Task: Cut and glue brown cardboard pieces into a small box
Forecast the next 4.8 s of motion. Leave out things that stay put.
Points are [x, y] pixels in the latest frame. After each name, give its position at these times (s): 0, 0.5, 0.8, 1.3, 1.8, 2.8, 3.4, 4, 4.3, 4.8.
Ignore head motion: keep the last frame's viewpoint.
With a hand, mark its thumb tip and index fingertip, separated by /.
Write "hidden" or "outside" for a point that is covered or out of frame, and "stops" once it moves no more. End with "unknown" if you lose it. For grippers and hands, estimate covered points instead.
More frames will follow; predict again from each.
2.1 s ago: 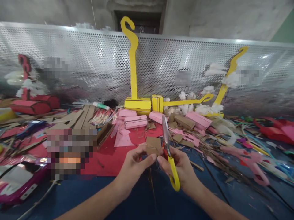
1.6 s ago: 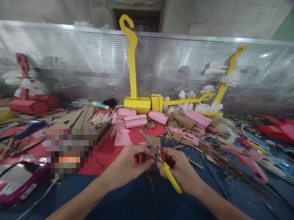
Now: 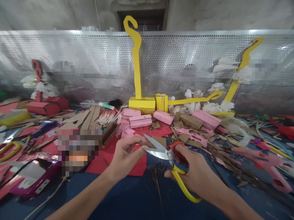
yellow and red handled scissors: [173, 159] [177, 157] [173, 157] [174, 159] [178, 155] [174, 159] [174, 156] [173, 158] [175, 159] [178, 150]
small trimmed cardboard piece: [147, 144] [148, 144] [147, 143] [145, 143] [149, 144] [148, 146] [146, 142] [145, 142] [145, 141] [143, 138]
left hand: [149, 147]/[149, 148] [149, 146]/[148, 148] [148, 147]/[149, 146] [150, 148]/[150, 147] [149, 146]/[149, 145] [152, 152]/[154, 150] [149, 145]/[149, 144] [149, 144]/[150, 146] [150, 145]/[151, 145] [145, 138]/[143, 143]
right hand: [165, 170]/[176, 161] [167, 163]/[180, 161] [166, 165]/[171, 150] [165, 167]/[180, 164] [168, 160]/[183, 158] [167, 163]/[180, 163] [165, 164]/[173, 153] [166, 166]/[178, 163] [165, 165]/[182, 166] [169, 152]/[173, 154]

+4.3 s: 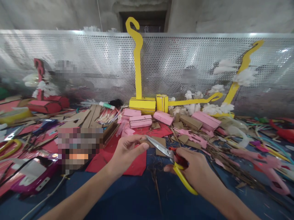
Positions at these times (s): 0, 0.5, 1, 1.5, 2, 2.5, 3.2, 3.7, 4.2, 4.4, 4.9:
yellow and red handled scissors: [174, 159] [177, 150] [180, 156] [174, 149] [175, 152] [175, 152] [175, 152] [177, 152] [185, 153] [206, 164] [210, 175]
small trimmed cardboard piece: [145, 141] [143, 137] [158, 154] [150, 144] [160, 154] hidden hidden [129, 142] [123, 145] stops
larger flat cardboard square: [160, 145] [160, 145] [160, 145] [160, 145] [160, 145] [160, 145] [160, 145] [160, 145] [160, 145] [160, 145] [154, 147]
left hand: [150, 145]/[151, 145] [145, 138]/[143, 142] [162, 157]/[160, 157] [152, 146]/[150, 145] [161, 161]/[151, 162] [109, 159]/[108, 161] [143, 145]/[144, 147] [131, 134]/[131, 137] [130, 135]/[128, 138] stops
right hand: [165, 165]/[181, 166] [168, 152]/[173, 154] [163, 156]/[167, 160] [177, 154]/[180, 151] [163, 161]/[161, 165] [179, 158]/[178, 162] [178, 143]/[181, 144] [179, 150]/[176, 145] [197, 156]/[192, 151] [223, 173]/[219, 168] [164, 150]/[164, 143]

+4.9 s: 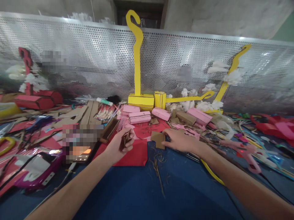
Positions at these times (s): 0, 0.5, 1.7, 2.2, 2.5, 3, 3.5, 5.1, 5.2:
small trimmed cardboard piece: [125, 140] hidden hidden hidden hidden hidden hidden hidden [152, 152]
larger flat cardboard square: [158, 139] [158, 140] [125, 120] [125, 120] [125, 119] [117, 114] [116, 113] [131, 132] [132, 133]
bunch of thin cardboard trimmings: [157, 167] [157, 167] [157, 172] [167, 143] hidden hidden hidden hidden hidden
left hand: [133, 129]/[131, 133] [137, 133]/[138, 132] [124, 121]/[122, 130] [124, 121]/[121, 129] [124, 121]/[121, 128] [116, 116]/[115, 123] [114, 115]/[112, 123] [147, 146]/[148, 134] [157, 152]/[155, 140]
right hand: [164, 143]/[164, 137] [158, 141]/[158, 134] [161, 208]/[159, 207] [171, 148]/[171, 151] [167, 164]/[167, 168] [134, 158]/[135, 157] [134, 156]/[134, 155] [163, 152]/[159, 143] [159, 157]/[154, 149]

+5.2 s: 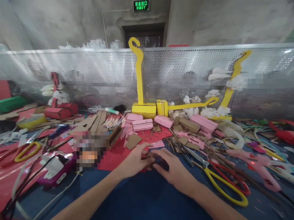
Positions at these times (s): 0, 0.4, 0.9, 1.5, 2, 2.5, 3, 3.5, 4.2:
small trimmed cardboard piece: [151, 159] [148, 174] [159, 155] [160, 162] [164, 147] [163, 149] stops
open brown cardboard box: [116, 132] [116, 132] [122, 125] [146, 140] [154, 150] [155, 153] stops
left hand: [155, 158]/[154, 147] [132, 138]/[132, 136] [124, 131]/[119, 125] [151, 146]/[149, 134] [156, 156]/[156, 141] [157, 158]/[158, 143] [156, 158]/[156, 143] [156, 161]/[157, 144] [155, 161]/[157, 144]
right hand: [156, 164]/[152, 155] [157, 163]/[153, 156] [161, 152]/[158, 152] [162, 164]/[159, 163] [166, 147]/[169, 149] [166, 150]/[168, 158] [166, 151]/[168, 159] [165, 152]/[168, 162] [166, 151]/[170, 163]

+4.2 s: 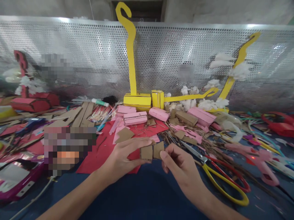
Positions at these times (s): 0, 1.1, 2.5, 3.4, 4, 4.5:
small trimmed cardboard piece: [158, 150] [159, 152] [158, 153] [157, 152] [156, 151] [156, 157]
open brown cardboard box: [147, 153] [148, 153] [148, 154] [143, 163] [149, 184] [148, 189]
left hand: [148, 162]/[152, 142] [149, 162]/[153, 142] [151, 164]/[153, 143] [136, 138]/[152, 143] [153, 151]/[161, 163] [157, 166]/[159, 159]
right hand: [162, 150]/[166, 164] [161, 153]/[167, 166] [161, 154]/[166, 166] [167, 145]/[163, 151] [163, 150]/[161, 147] [159, 157]/[160, 159]

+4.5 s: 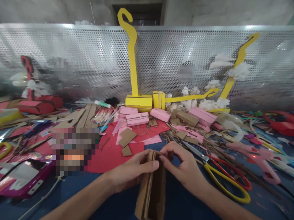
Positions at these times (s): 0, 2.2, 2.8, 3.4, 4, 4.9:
yellow and red handled scissors: [209, 163] hidden [168, 156] [167, 158] [167, 158] [169, 159]
small trimmed cardboard piece: [158, 156] [140, 140] [140, 146] stops
open brown cardboard box: [152, 186] [150, 175] stops
left hand: [160, 164]/[161, 158] [145, 142]/[147, 145] [147, 148]/[148, 149] [145, 149]/[148, 151] [148, 148]/[147, 153] [148, 150]/[151, 151]

